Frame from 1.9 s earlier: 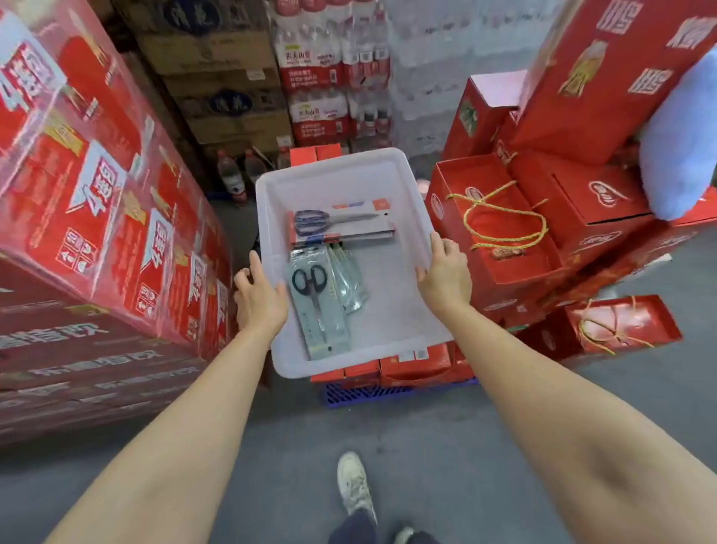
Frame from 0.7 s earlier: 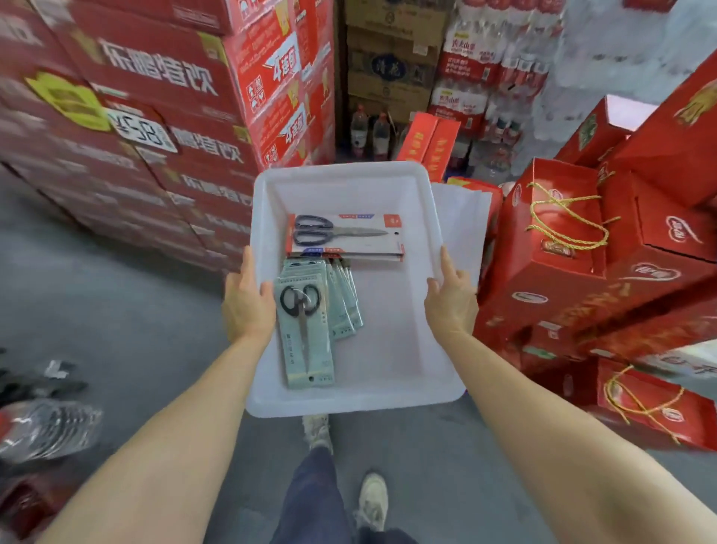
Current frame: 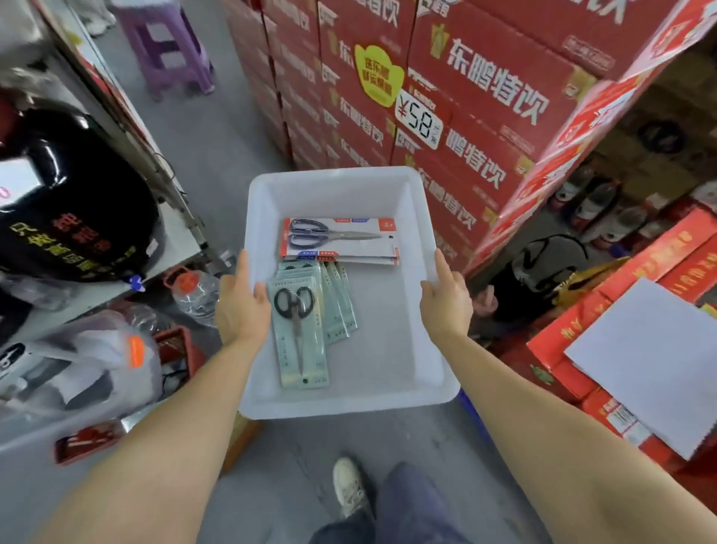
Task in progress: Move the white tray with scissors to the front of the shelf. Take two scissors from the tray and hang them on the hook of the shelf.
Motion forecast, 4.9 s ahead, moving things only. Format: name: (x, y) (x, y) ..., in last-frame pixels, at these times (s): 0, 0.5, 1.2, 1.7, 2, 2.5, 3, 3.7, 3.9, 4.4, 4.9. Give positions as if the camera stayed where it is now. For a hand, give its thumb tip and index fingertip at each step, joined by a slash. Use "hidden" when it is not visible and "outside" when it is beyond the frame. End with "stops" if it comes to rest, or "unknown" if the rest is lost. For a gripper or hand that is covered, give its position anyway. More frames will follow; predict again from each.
white plastic tray: (345, 294) (283, 174) (204, 48) outside outside outside outside outside stops
scissors in red-and-white pack: (338, 238) (268, 135) (189, 22) outside outside outside outside outside outside outside outside
scissors in red-and-white pack: (342, 258) (274, 149) (195, 32) outside outside outside outside outside outside outside outside
scissors in pale green pack: (299, 328) (253, 209) (186, 78) (141, 18) outside outside outside outside outside stops
left hand: (259, 281)/(244, 248) (205, 174)/(190, 151) (140, 44)/(126, 31) outside outside outside outside outside outside outside outside
right hand: (432, 281)/(440, 248) (346, 141)/(347, 116) (249, 19)/(247, 1) outside outside outside outside outside outside outside outside

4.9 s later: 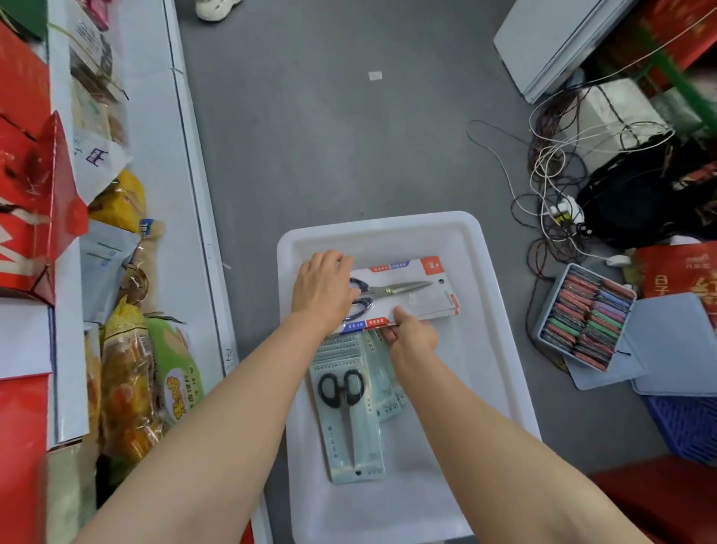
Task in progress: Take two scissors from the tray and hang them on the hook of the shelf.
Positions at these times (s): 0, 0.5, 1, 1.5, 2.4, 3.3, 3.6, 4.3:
scissors in red-and-white pack: (387, 292) (404, 275) (375, 259) outside hidden hidden hidden hidden
scissors in red-and-white pack: (399, 307) (443, 282) (446, 253) (219, 334) hidden hidden hidden hidden
left hand: (355, 282)/(348, 256) (384, 261)/(381, 262) (339, 261)/(338, 257) outside unknown
right hand: (390, 312)/(395, 315) (430, 293)/(435, 291) (436, 263)/(428, 255) (295, 278)/(268, 257) unknown

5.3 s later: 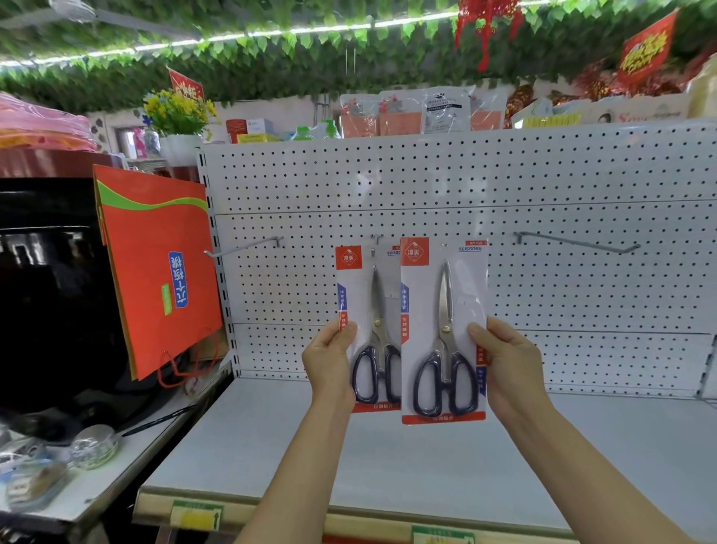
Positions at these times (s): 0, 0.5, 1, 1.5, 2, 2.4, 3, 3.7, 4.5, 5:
scissors in red-and-white pack: (374, 328) (362, 308) (377, 305) stops
scissors in red-and-white pack: (444, 330) (418, 333) (383, 334) (377, 328) (375, 325) (373, 310) (379, 309) stops
left hand: (356, 326)/(350, 318) (359, 312)/(360, 307) (320, 239)/(320, 219) (382, 270)/(386, 238) (377, 270)/(382, 245) (376, 268)/(382, 245) (379, 297)/(351, 241) (658, 511)/(632, 454) outside outside
right hand: (470, 328)/(463, 318) (445, 329)/(438, 320) (408, 331)/(401, 323) (402, 328)/(396, 318) (399, 325)/(393, 318) (395, 315)/(390, 314) (438, 322)/(457, 302) outside outside outside

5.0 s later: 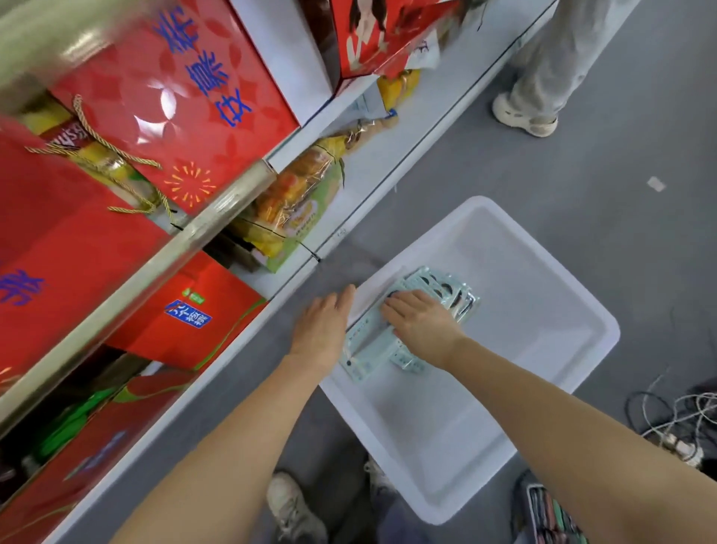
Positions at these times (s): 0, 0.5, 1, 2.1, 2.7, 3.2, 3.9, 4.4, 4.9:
white plastic tray: (462, 357) (434, 374) (444, 382) stops
scissors in pale green pack: (379, 334) (379, 308) (395, 308) (467, 323) (347, 216) hidden hidden hidden hidden
scissors in pale green pack: hidden hidden hidden (397, 301) (257, 234) hidden hidden hidden hidden
left hand: (331, 317)/(346, 276) (341, 263)/(388, 240) (373, 294)/(378, 277) (398, 307)/(385, 314) (256, 229)/(234, 226) unknown
right hand: (406, 333)/(394, 313) (389, 329)/(395, 301) (396, 330)/(412, 296) (478, 318)/(474, 317) (371, 212)/(365, 217) unknown

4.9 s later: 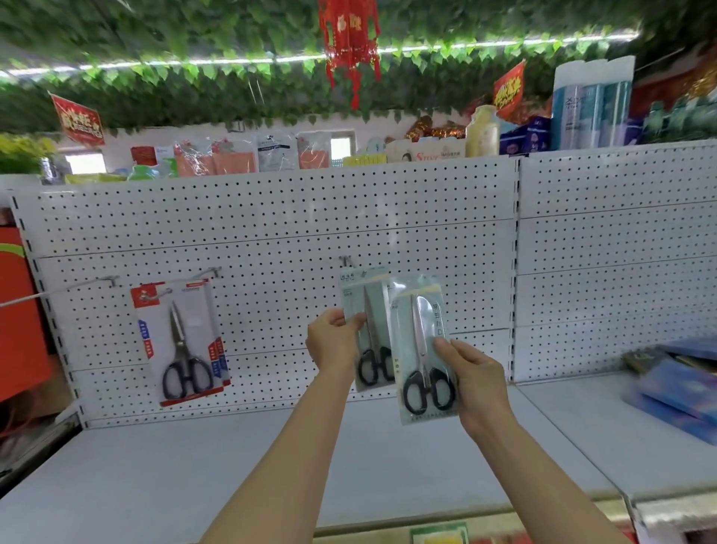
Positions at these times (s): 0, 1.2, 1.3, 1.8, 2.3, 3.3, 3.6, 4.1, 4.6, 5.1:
scissors in pale green pack: (422, 351) (372, 325) (372, 325) (364, 315) (362, 307) stops
left hand: (363, 310)/(353, 312) (371, 289)/(361, 262) (369, 290)/(359, 263) (362, 293)/(356, 265) (364, 322)/(340, 273) outside outside outside outside outside
right hand: (432, 341)/(429, 342) (380, 321)/(379, 322) (379, 321)/(377, 324) (373, 321)/(374, 323) (402, 335)/(425, 309) outside outside outside outside outside

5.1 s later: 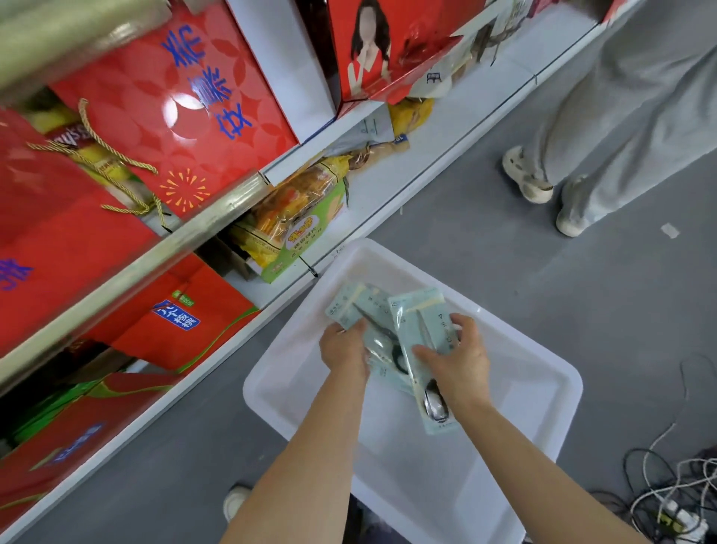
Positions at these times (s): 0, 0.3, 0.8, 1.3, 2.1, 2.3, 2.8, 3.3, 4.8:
scissors in pale green pack: (429, 359) (368, 312) hidden hidden hidden hidden hidden hidden hidden
scissors in pale green pack: (372, 328) (299, 285) hidden hidden hidden hidden hidden hidden hidden
left hand: (365, 324)/(356, 326) (285, 269)/(276, 281) unknown
right hand: (415, 345)/(444, 317) (358, 289)/(386, 250) unknown

